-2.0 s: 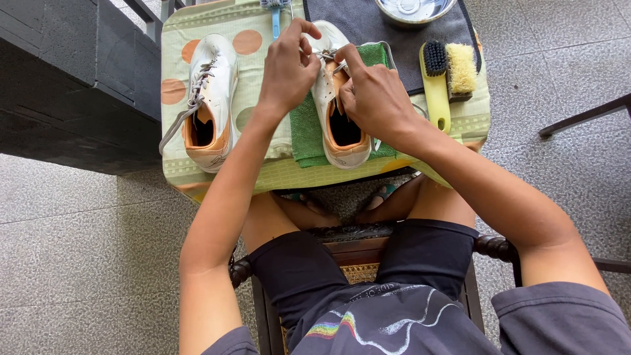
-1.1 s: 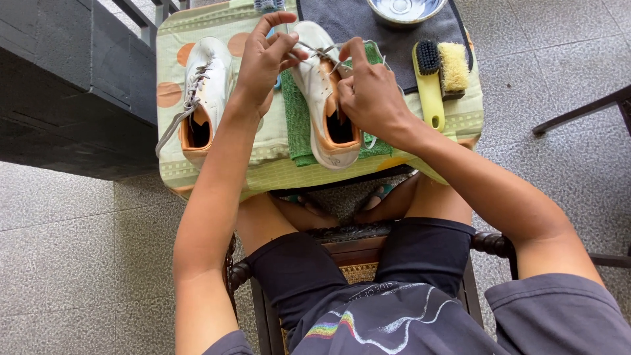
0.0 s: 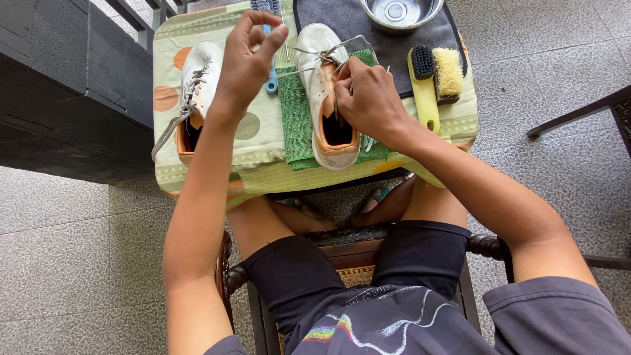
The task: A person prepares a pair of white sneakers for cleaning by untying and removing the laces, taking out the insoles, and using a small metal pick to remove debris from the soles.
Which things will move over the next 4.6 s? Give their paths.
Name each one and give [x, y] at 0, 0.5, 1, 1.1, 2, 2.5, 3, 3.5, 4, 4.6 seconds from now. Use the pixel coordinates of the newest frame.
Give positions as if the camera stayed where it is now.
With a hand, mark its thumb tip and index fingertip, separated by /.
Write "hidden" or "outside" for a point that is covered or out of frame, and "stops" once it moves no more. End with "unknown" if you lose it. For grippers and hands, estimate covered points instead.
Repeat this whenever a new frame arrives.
grey-white shoelace: [323, 56] [325, 56] [311, 62] [310, 62] [310, 68] [325, 63] [327, 77] [334, 72] [330, 60] [328, 54]
left hand: [285, 31]/[276, 28] [314, 72]/[310, 63] [248, 72]/[237, 75] [264, 78]/[256, 70] [275, 94]/[275, 87] [320, 62]/[314, 74] [332, 90]/[322, 78] [336, 93]/[328, 89] stops
right hand: [343, 83]/[342, 84] [308, 88]/[334, 93] [330, 82]/[339, 95] [330, 81]/[341, 95] [319, 79]/[333, 75] [326, 58]/[326, 57] [326, 78]/[334, 78] [318, 57]/[317, 51] [329, 44]/[328, 37] [327, 28]/[332, 22]

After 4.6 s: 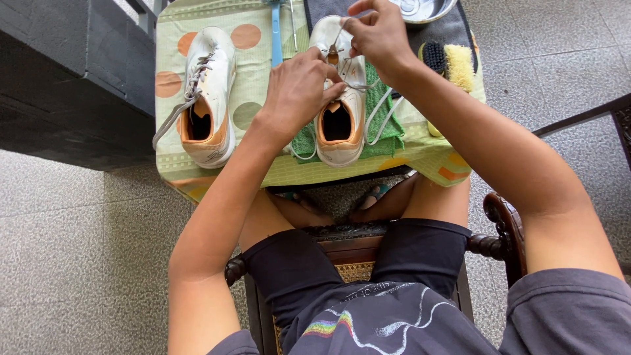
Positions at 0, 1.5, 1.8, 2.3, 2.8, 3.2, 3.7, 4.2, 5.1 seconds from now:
grey-white shoelace: [341, 47] [367, 49] [371, 62] [358, 82] [374, 88] [345, 73] [348, 75] [345, 74] [336, 60]
left hand: [346, 88]/[337, 82] [346, 93]/[336, 86] [347, 93]/[337, 86] [346, 92]/[335, 87] [317, 56]/[323, 47] [331, 65]/[325, 61] [329, 48]/[323, 47] [328, 47]/[331, 32] [318, 26]/[312, 1]
right hand: [341, 21]/[347, 14] [388, 11]/outside [390, 63]/[392, 66] [362, 30]/[367, 41] [394, 71]/[395, 72] [331, 100]/[343, 69] [331, 99]/[342, 66] [330, 102]/[344, 77] [327, 104]/[350, 83]

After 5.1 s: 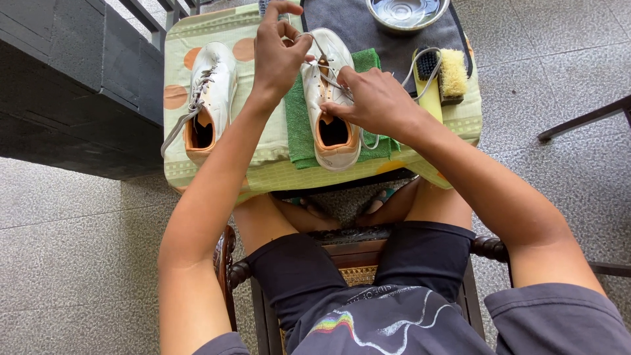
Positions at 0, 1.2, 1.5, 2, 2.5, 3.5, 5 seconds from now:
grey-white shoelace: [327, 67] [282, 70] [278, 67] [320, 66] [275, 79] [343, 88] [341, 88]
left hand: [309, 36]/[302, 14] [240, 30]/[234, 23] [216, 17]/[203, 39] [313, 71]/[300, 74] [206, 69]/[198, 74] [335, 96]/[328, 94] [335, 98]/[330, 92]
right hand: [320, 109]/[342, 89] [319, 105]/[311, 62] [321, 108]/[306, 89] [322, 116]/[309, 93] [322, 108]/[310, 92] [331, 62]/[332, 62] [334, 54]/[333, 52]

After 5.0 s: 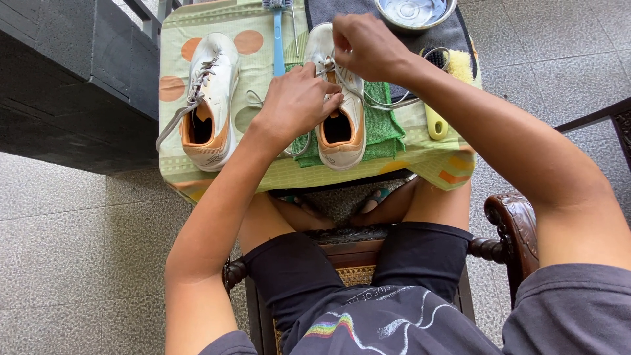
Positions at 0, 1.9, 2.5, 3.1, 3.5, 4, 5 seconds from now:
grey-white shoelace: [347, 85] [355, 83] [356, 77] [365, 70] [366, 87] [373, 87] [373, 82]
right hand: [342, 50]/[341, 48] [362, 66]/[381, 41] [338, 53]/[338, 53] outside [341, 54]/[341, 52] [350, 60]/[351, 57] [364, 42]/[362, 31]

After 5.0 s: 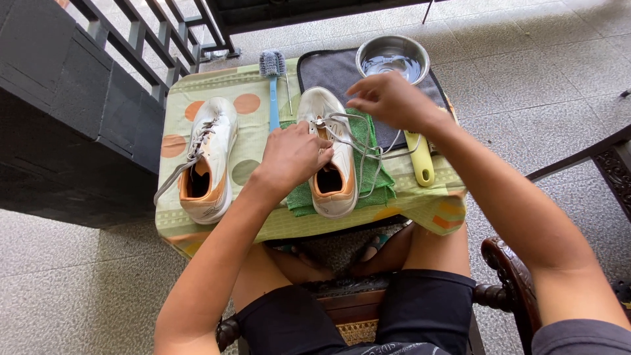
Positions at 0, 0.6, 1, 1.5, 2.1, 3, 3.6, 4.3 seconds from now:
grey-white shoelace: [359, 140] [355, 143] [360, 143] [366, 154] [361, 148] [334, 133] [343, 132] [358, 163]
left hand: [333, 149]/[332, 146] [333, 150]/[330, 145] [327, 144]/[322, 141] [330, 142]/[316, 137] [326, 146]/[305, 152] stops
right hand: [349, 107]/[346, 98] [348, 82]/[347, 83] [344, 108]/[338, 103] [317, 122]/[316, 116] [313, 124]/[308, 119] [316, 103]/[314, 101] [314, 96]/[309, 93] [312, 115]/[307, 116]

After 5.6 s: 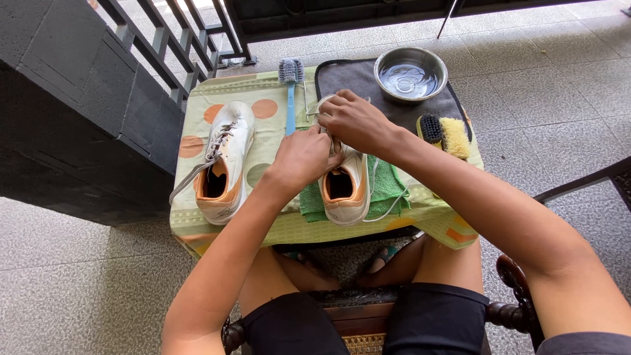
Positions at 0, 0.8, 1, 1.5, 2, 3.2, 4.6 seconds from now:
grey-white shoelace: [373, 168] [347, 139] [345, 134] [351, 134] [356, 124] [376, 167] [384, 131]
left hand: [343, 154]/[319, 154] [342, 156]/[323, 149] [344, 158]/[318, 159] [303, 166]/[295, 167] [356, 142]/[345, 124] [352, 148]/[337, 129] [349, 144]/[340, 123]
right hand: [331, 125]/[325, 124] [303, 79]/[305, 86] [310, 14]/[306, 19] [342, 106]/[336, 98] [364, 126]/[362, 123] [349, 121]/[354, 122] [398, 89]/[402, 91]

